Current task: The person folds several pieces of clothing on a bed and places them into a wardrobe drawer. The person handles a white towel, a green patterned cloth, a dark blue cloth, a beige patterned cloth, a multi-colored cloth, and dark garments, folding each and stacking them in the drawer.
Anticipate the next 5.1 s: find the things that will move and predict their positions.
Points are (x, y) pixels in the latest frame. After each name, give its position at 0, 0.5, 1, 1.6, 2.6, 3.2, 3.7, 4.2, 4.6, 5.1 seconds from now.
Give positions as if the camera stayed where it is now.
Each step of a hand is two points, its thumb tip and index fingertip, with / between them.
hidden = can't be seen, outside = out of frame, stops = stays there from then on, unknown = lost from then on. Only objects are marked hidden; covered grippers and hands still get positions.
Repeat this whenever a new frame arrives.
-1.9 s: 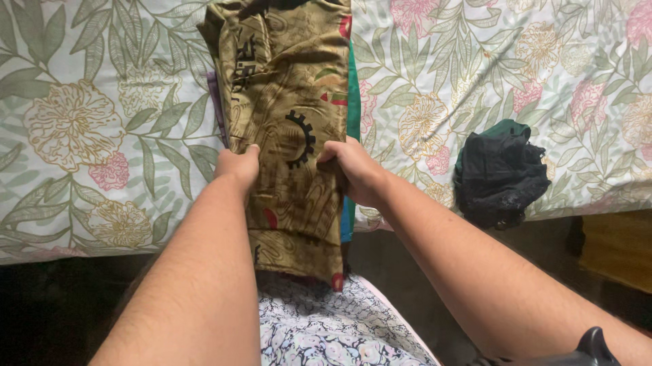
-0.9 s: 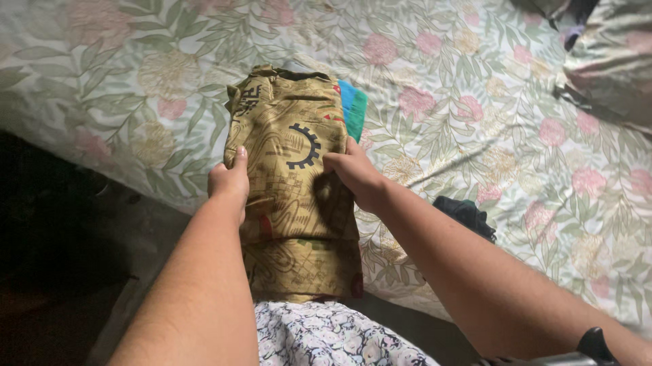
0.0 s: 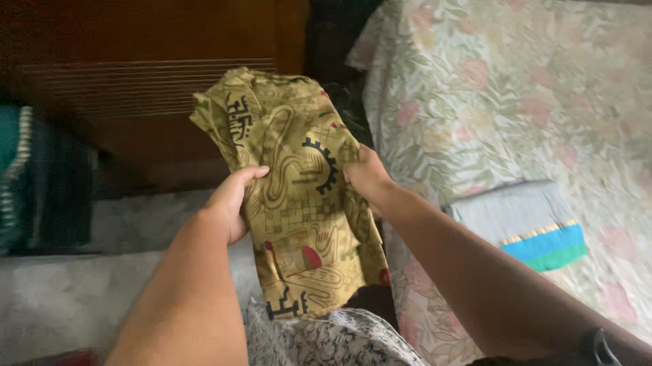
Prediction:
beige patterned cloth: (295, 183) (116, 174) outside outside outside outside outside outside outside hidden
left hand: (266, 168)/(280, 175) outside/(14, 233) outside outside outside outside outside outside outside (146, 204)/(155, 203)
right hand: (345, 171)/(334, 153) (83, 188)/(70, 173) outside outside outside outside outside outside outside (175, 219)/(208, 217)

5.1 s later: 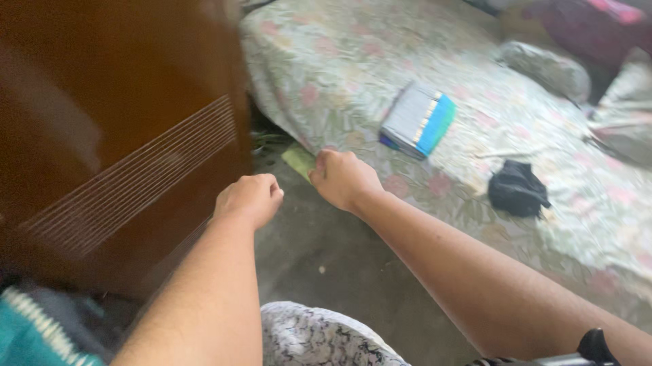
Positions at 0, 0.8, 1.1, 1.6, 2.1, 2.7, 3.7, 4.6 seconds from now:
folded grey, blue and green cloth: (418, 120) (418, 120) (418, 120) (418, 120) (418, 120) (418, 120) (393, 135) (384, 148)
left hand: (274, 193)/(272, 196) (363, 124)/(360, 124) (371, 125)/(369, 126) (386, 120)/(382, 122) (380, 126)/(377, 129) (385, 141)/(381, 139) (370, 139)/(348, 148) (346, 148)/(328, 165)
right hand: (313, 173)/(322, 168) (400, 134)/(410, 137) (401, 129)/(410, 134) (419, 128)/(426, 132) (415, 138)/(418, 142) (408, 160)/(418, 165) (407, 131)/(407, 135) (413, 116)/(408, 120)

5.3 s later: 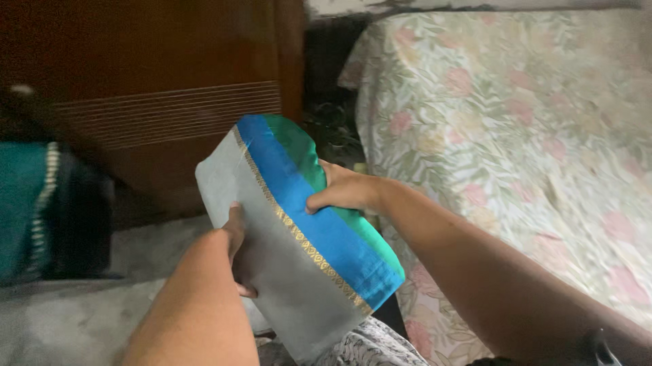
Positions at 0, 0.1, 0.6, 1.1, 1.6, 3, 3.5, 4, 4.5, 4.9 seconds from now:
folded grey, blue and green cloth: (295, 232) (251, 241) outside outside outside outside outside outside outside outside
left hand: (237, 200)/(224, 249) (182, 216)/(182, 265) outside outside outside outside outside outside outside outside
right hand: (308, 210)/(302, 173) (257, 229)/(244, 186) outside outside outside outside outside outside outside outside

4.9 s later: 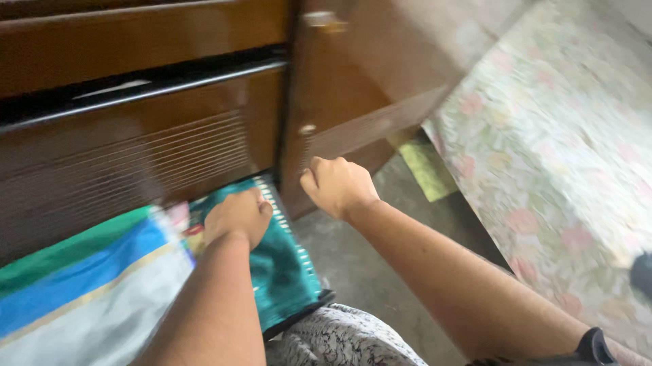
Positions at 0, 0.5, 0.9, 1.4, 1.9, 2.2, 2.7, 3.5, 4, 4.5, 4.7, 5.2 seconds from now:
black lace garment: (642, 277) (642, 277) (642, 277) (642, 277) (642, 277) (642, 277) outside (643, 266) outside outside outside outside
left hand: (267, 203)/(261, 207) (471, 177)/(459, 180) (556, 177)/(543, 176) (601, 177)/(588, 177) (631, 192)/(616, 193) outside/(651, 202) outside/(633, 219) (651, 258)/(614, 239) outside outside outside/(637, 176) (632, 153)/(590, 169)
right hand: (307, 171)/(319, 180) (518, 174)/(521, 186) (585, 183)/(592, 190) (637, 181)/(646, 193) outside outside outside outside outside outside outside outside

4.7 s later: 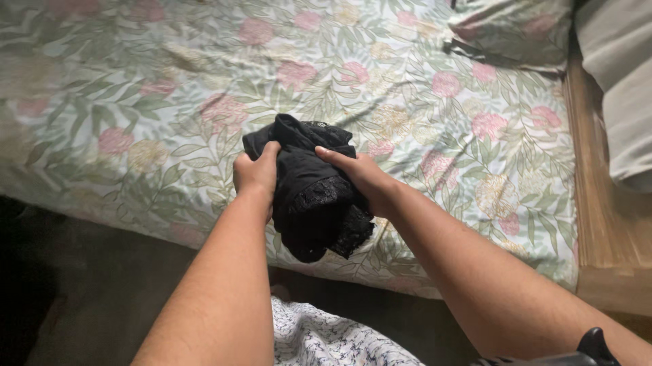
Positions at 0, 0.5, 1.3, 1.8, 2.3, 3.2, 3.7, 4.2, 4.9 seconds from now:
black lace garment: (309, 190) (228, 245) outside hidden hidden hidden hidden hidden hidden
left hand: (278, 143)/(270, 156) (131, 232)/(142, 244) outside unknown
right hand: (320, 149)/(312, 163) (224, 183)/(256, 195) outside unknown

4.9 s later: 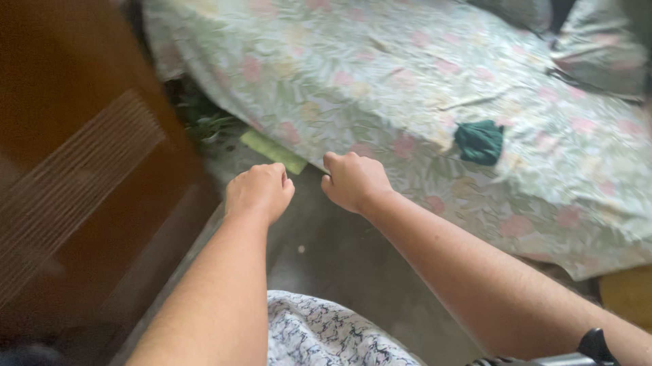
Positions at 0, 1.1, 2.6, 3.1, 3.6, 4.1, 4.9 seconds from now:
dark green garment: (479, 142) (479, 142) (452, 165) (453, 168) (454, 162) (450, 139) (406, 116)
left hand: (288, 181)/(281, 184) (425, 111)/(417, 114) (458, 149)/(427, 149) (457, 149)/(429, 157) (454, 145)/(446, 153) (441, 113)/(444, 119) (397, 82)/(384, 104)
right hand: (326, 179)/(336, 171) (445, 118)/(452, 118) (500, 157)/(502, 158) (496, 156)/(496, 156) (497, 153)/(498, 154) (496, 97)/(471, 116) (460, 63)/(432, 99)

